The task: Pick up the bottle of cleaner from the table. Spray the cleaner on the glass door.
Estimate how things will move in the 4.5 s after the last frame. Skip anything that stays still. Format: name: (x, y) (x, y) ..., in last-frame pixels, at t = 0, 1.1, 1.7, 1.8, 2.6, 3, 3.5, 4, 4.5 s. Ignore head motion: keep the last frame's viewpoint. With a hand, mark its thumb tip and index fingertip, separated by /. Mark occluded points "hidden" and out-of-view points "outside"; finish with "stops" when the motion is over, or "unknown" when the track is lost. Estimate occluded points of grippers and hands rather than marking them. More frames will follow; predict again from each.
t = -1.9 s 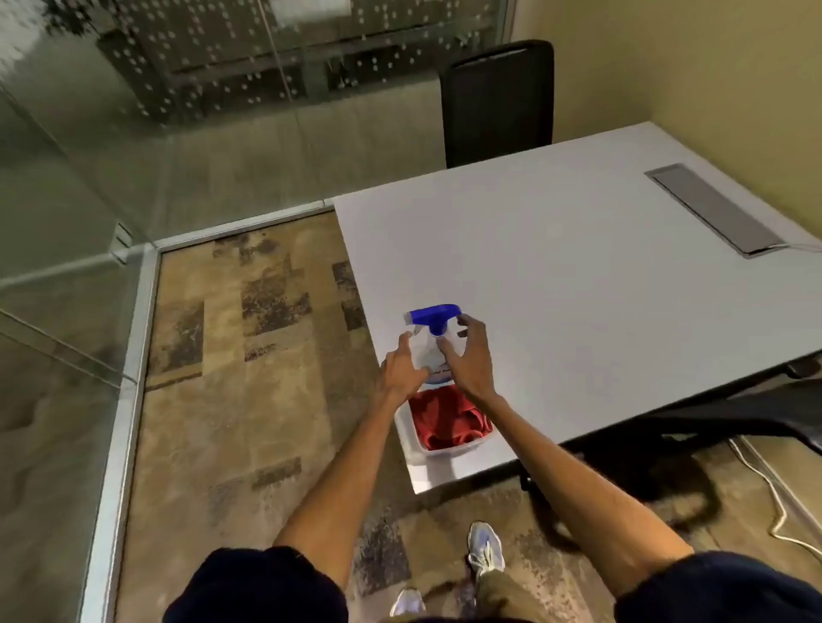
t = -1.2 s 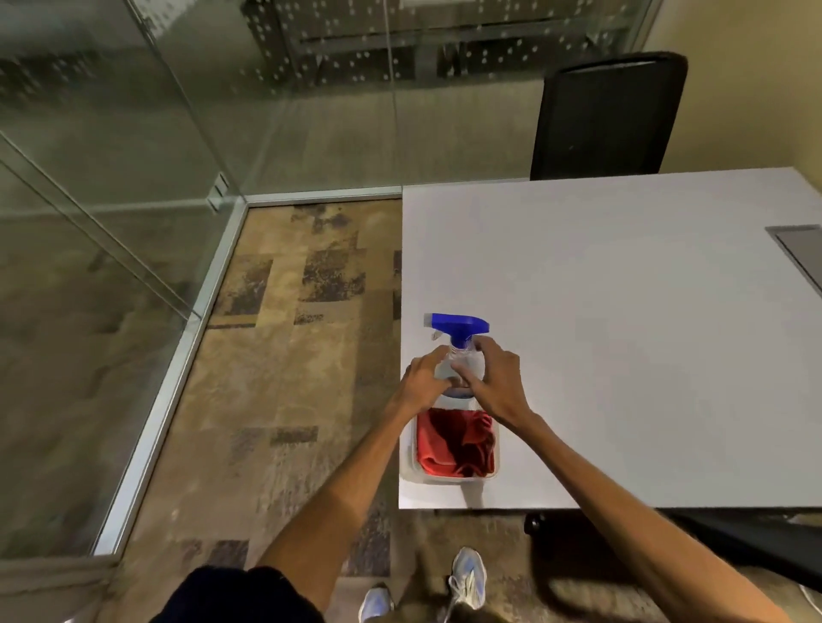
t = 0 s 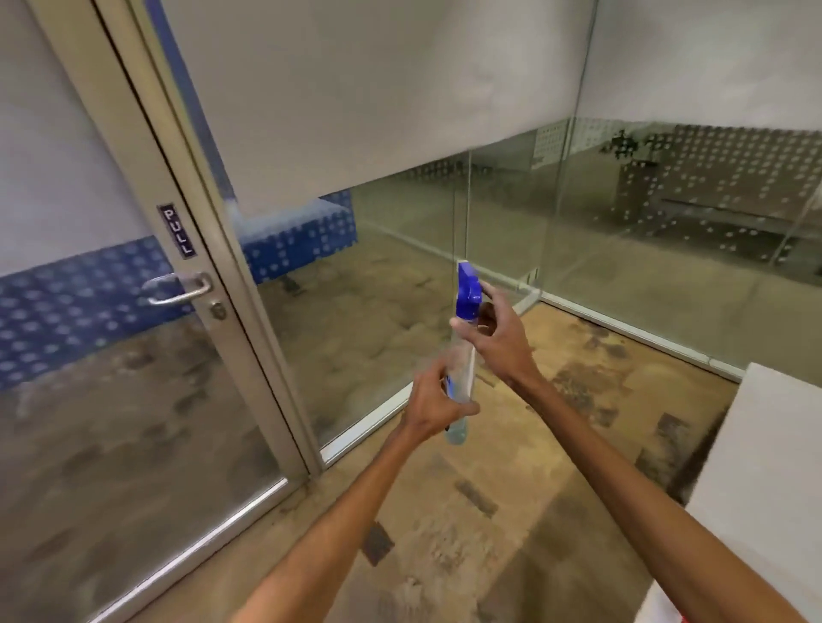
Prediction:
clear spray bottle with blue trigger: (462, 356) (45, 357) outside outside outside outside outside outside outside
left hand: (479, 407)/(462, 369) outside outside outside outside outside outside outside outside
right hand: (452, 324)/(472, 285) outside/(5, 280) outside outside outside outside outside outside outside

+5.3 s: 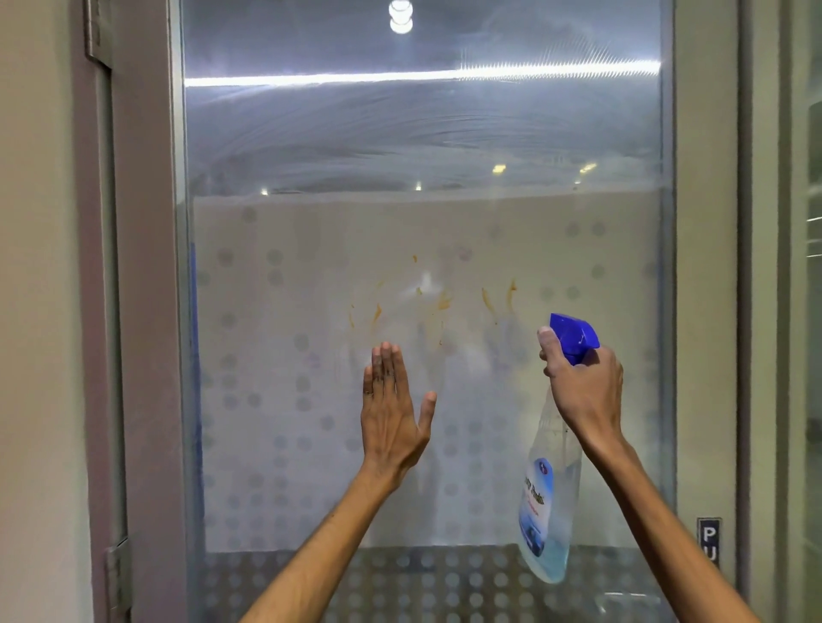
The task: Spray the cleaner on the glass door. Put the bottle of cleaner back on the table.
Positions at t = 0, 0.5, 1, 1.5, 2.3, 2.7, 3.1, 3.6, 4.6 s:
clear spray bottle with blue trigger: (556, 452) (579, 508) (658, 593) outside hidden hidden hidden hidden hidden
left hand: (428, 391)/(388, 349) (506, 446)/(501, 420) (678, 619)/(661, 595) outside unknown
right hand: (548, 327)/(553, 363) (552, 383)/(547, 403) (628, 454)/(609, 483) outside unknown

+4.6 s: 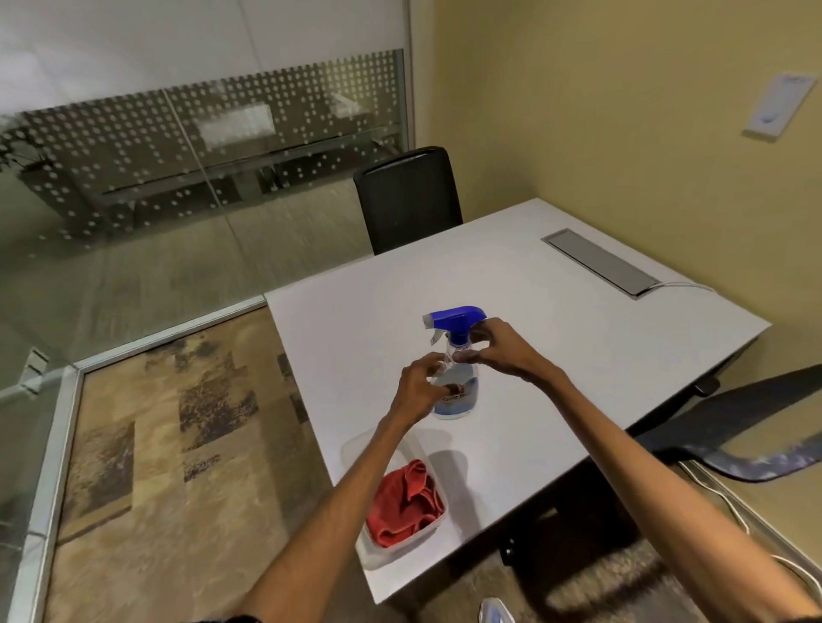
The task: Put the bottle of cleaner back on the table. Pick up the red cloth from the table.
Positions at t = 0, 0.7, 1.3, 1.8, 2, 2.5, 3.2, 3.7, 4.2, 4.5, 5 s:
clear spray bottle with blue trigger: (456, 365) (483, 373) (480, 380) stops
red cloth: (405, 505) (405, 505) (405, 505) (405, 505) (405, 505) (405, 505) (403, 506) (387, 461) (358, 444) (352, 451) (329, 438)
left hand: (457, 386)/(450, 362) (485, 390)/(478, 377) (483, 393)/(468, 379) (426, 420)/(418, 405) (391, 440)/(387, 427) (373, 496)/(356, 475) (371, 504)/(365, 499) (356, 471)/(353, 468) (331, 432)/(359, 449) (327, 447)/(328, 448) (283, 413)/(278, 403)
right hand: (456, 356)/(458, 333) (484, 373)/(482, 360) (479, 378)/(476, 367) (483, 401)/(486, 399) (448, 409)/(452, 409) (402, 475)/(406, 454) (427, 472)/(417, 470) (408, 433)/(400, 431) (385, 409)/(367, 406) (382, 415)/(366, 415) (378, 432)/(354, 423)

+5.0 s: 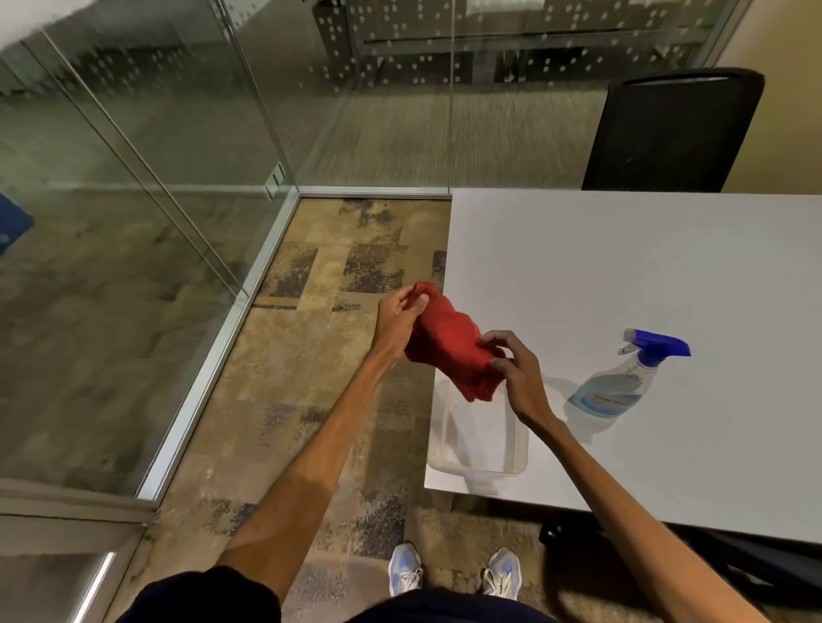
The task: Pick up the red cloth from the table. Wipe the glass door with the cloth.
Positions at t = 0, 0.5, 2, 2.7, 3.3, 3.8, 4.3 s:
red cloth: (452, 343) (355, 329) outside outside hidden hidden hidden
left hand: (425, 299)/(424, 289) (367, 267)/(380, 258) outside outside unknown
right hand: (497, 364)/(480, 343) (370, 318)/(365, 280) (48, 444)/(41, 401) outside unknown

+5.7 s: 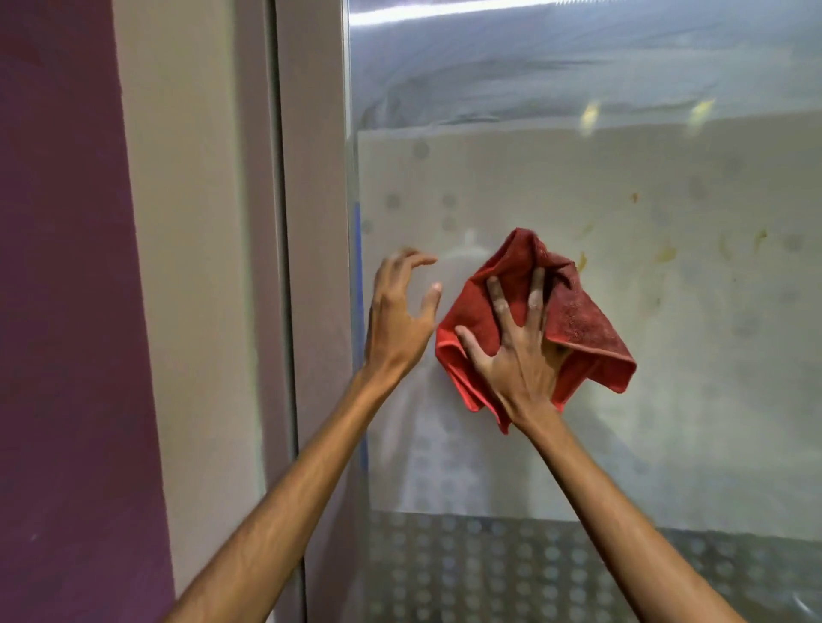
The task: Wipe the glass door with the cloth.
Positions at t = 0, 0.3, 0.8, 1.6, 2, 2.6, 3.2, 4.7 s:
red cloth: (533, 328) (535, 257) (552, 255) (539, 258) (545, 298) (535, 334) (527, 291) (628, 341)
left hand: (433, 288)/(430, 265) (390, 296)/(381, 266) (398, 306)/(379, 277) (402, 297)/(378, 258) (401, 299)/(375, 261) (401, 300)/(377, 260) (402, 302)/(377, 262) (477, 292)/(461, 254)
right hand: (457, 330)/(494, 279) (462, 254)/(516, 191) (475, 250)/(546, 186) (466, 254)/(510, 196) (509, 303)/(511, 243) (491, 333)/(495, 279) (479, 265)/(505, 223) (589, 325)/(581, 286)

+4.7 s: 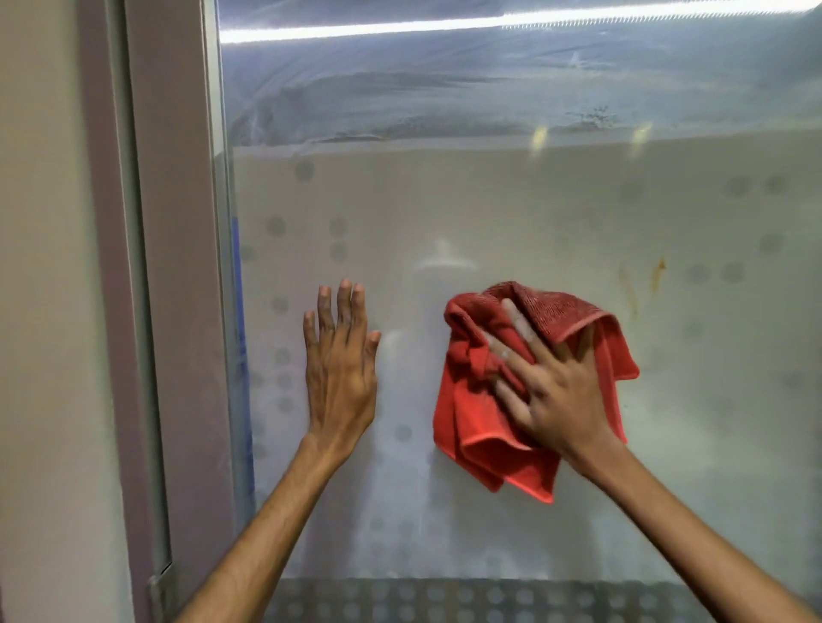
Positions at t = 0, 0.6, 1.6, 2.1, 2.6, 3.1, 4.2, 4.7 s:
red cloth: (529, 383) (527, 362) (587, 253) (604, 318) (610, 411) (711, 216) (814, 271) (784, 222)
left hand: (368, 329)/(348, 286) (388, 315)/(373, 273) (422, 319)/(402, 276) (423, 323)/(404, 279) (450, 346)/(425, 305) (501, 333)/(487, 286) (616, 306)/(598, 259) (555, 282)/(527, 232)
right hand: (491, 364)/(480, 321) (462, 372)/(485, 301) (526, 238)/(571, 192) (570, 306)/(583, 262) (586, 407)/(578, 362) (681, 226)/(691, 168) (796, 265)/(794, 226) (702, 206)/(751, 162)

